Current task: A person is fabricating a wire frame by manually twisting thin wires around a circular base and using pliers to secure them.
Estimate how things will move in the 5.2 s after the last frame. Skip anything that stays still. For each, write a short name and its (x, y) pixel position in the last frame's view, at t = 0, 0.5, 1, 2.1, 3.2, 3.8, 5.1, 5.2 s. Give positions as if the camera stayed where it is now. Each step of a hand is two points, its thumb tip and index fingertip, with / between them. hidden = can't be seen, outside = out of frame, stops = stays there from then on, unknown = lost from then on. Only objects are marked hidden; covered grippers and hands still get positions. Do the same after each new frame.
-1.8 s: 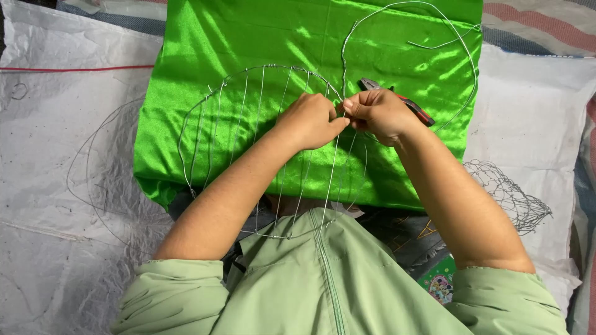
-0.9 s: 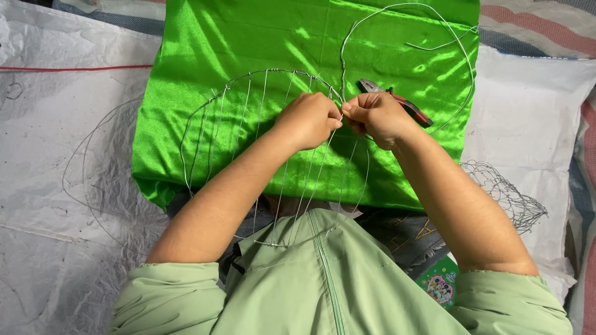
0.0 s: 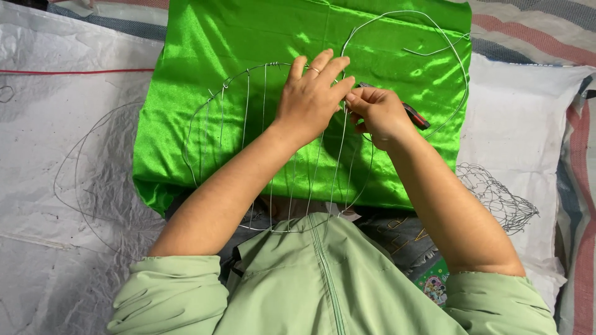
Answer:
round wire frame with crosswires: (277, 147) (276, 156) (273, 149) (261, 146) (259, 157) (262, 158) (276, 164) (273, 162)
left hand: (339, 96)/(348, 79) (353, 106)/(344, 96) (336, 87)/(347, 84) (330, 86)/(326, 95) (335, 112)/(327, 102) (338, 108)/(329, 104) (322, 102)/(318, 106) (324, 104)/(317, 106)
right hand: (350, 96)/(347, 103) (347, 131)/(349, 90) (347, 117)/(363, 67) (328, 122)/(332, 91) (330, 133)/(337, 96) (335, 132)/(344, 99) (329, 123)/(334, 102) (328, 126)/(335, 104)

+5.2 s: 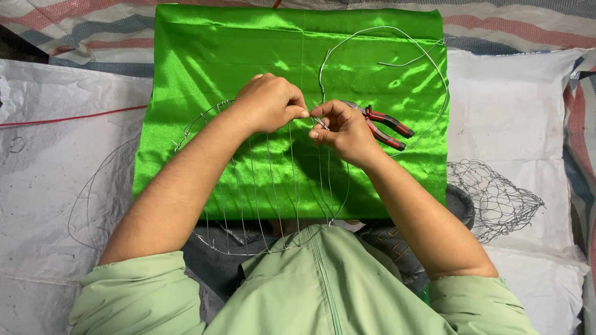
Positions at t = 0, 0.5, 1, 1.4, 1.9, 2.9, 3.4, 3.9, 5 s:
left hand: (301, 114)/(295, 117) (313, 114)/(301, 115) (313, 128)/(316, 124) (314, 128)/(319, 135) (322, 134)/(329, 126) (322, 151)/(332, 143) (322, 124)/(323, 114) (320, 125)/(317, 123) (322, 120)/(315, 119)
right hand: (309, 134)/(313, 113) (314, 108)/(315, 109) (312, 104)/(309, 107) (313, 113)/(313, 113) (324, 104)/(325, 115) (328, 124)/(326, 108) (330, 127)/(329, 111) (334, 132)/(329, 119) (322, 132)/(326, 139)

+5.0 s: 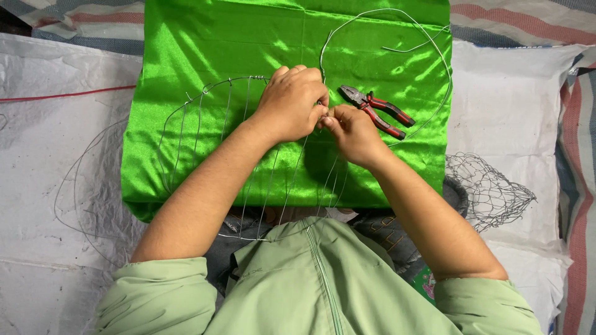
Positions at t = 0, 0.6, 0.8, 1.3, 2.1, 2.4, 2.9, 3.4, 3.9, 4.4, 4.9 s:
round wire frame with crosswires: (251, 158) (256, 162) (255, 162) (256, 139) (252, 148) (259, 149) (298, 170) (301, 173) (301, 176) stops
left hand: (324, 109)/(317, 108) (324, 111)/(319, 110) (323, 111)/(317, 109) (307, 83)/(317, 71) (319, 98)/(312, 88) (318, 101)/(317, 83) (326, 83)/(322, 87) (327, 90)/(321, 101) (324, 97)/(324, 105) (328, 97)/(329, 109) (322, 96)/(321, 106)
right hand: (323, 122)/(326, 129) (325, 113)/(326, 131) (325, 114)/(323, 130) (333, 78)/(327, 85) (345, 110)/(341, 126) (342, 105)/(336, 116) (349, 105)/(341, 105) (340, 117)/(335, 115) (337, 119)/(332, 116) (330, 126)/(326, 118) (332, 131)/(325, 125)

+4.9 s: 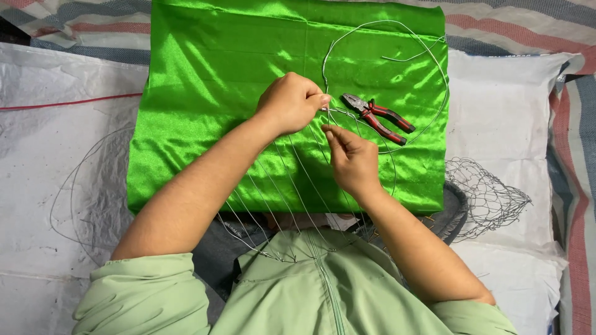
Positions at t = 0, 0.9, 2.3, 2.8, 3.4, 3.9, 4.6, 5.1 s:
round wire frame with crosswires: (304, 182) (300, 177) (303, 146) (309, 152) (314, 161) (322, 160) (316, 179) (311, 199)
left hand: (321, 102)/(320, 111) (326, 101)/(314, 112) (212, 107)/(217, 113) (223, 125)/(226, 127) (226, 146)/(238, 143) (235, 156)/(248, 154) (311, 170)/(311, 110) (316, 172)/(313, 171)
right hand: (331, 136)/(324, 129) (332, 117)/(337, 125) (390, 130)/(390, 113) (371, 129)/(385, 115) (390, 120)/(384, 130) (397, 116)/(392, 129) (348, 149)/(348, 153) (336, 160)/(335, 161)

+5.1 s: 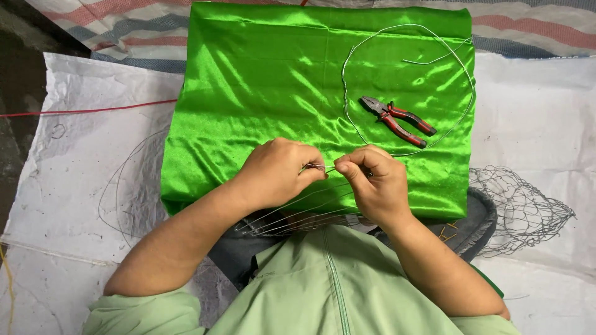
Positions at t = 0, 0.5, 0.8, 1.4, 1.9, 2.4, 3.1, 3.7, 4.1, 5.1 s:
round wire frame with crosswires: (312, 200) (315, 202) (318, 202) (325, 201) (321, 205) (318, 208) (319, 208) (311, 199) (311, 194) (306, 194)
red and black pliers: (394, 117) (394, 117) (394, 117) (394, 117) (394, 117) (394, 117) (394, 117) (394, 117) (394, 117) (339, 209)
left hand: (318, 174)/(316, 173) (319, 176)/(321, 174) (320, 179)/(318, 176) (324, 174)/(315, 179) (319, 180)/(311, 177) (320, 175)/(312, 180) (318, 180)/(319, 177) (310, 167)/(315, 165) (291, 164)/(298, 159) (282, 165)/(287, 154)
right hand: (338, 163)/(337, 163) (332, 167)/(333, 164) (337, 166)/(337, 178) (333, 169)/(333, 182) (333, 169)/(332, 168) (333, 170)/(332, 174) (337, 181)/(325, 170) (317, 158)/(325, 165) (398, 132)/(405, 98) (362, 235)/(342, 225)

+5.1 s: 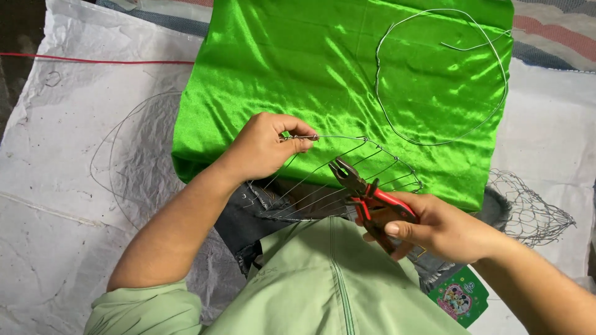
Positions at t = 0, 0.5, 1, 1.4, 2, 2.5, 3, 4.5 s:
round wire frame with crosswires: (331, 179) (324, 189) (327, 190) (328, 191) (327, 200) (315, 207) (313, 200) (310, 209)
red and black pliers: (371, 200) (365, 182) (371, 175) (368, 176) (373, 194) (361, 213) (338, 229) (363, 199)
left hand: (309, 146)/(315, 135) (310, 158)/(309, 153) (315, 155)/(313, 153) (315, 155)/(313, 152) (316, 173)/(313, 171) (307, 187)/(306, 188) (303, 181)/(297, 187) (307, 195)/(311, 195)
right hand: (387, 228)/(365, 215) (394, 210)/(385, 164) (405, 199)/(397, 151) (403, 195)/(395, 150) (403, 213)/(393, 195) (399, 227)/(401, 246) (375, 243)/(347, 251) (396, 205)/(378, 171)

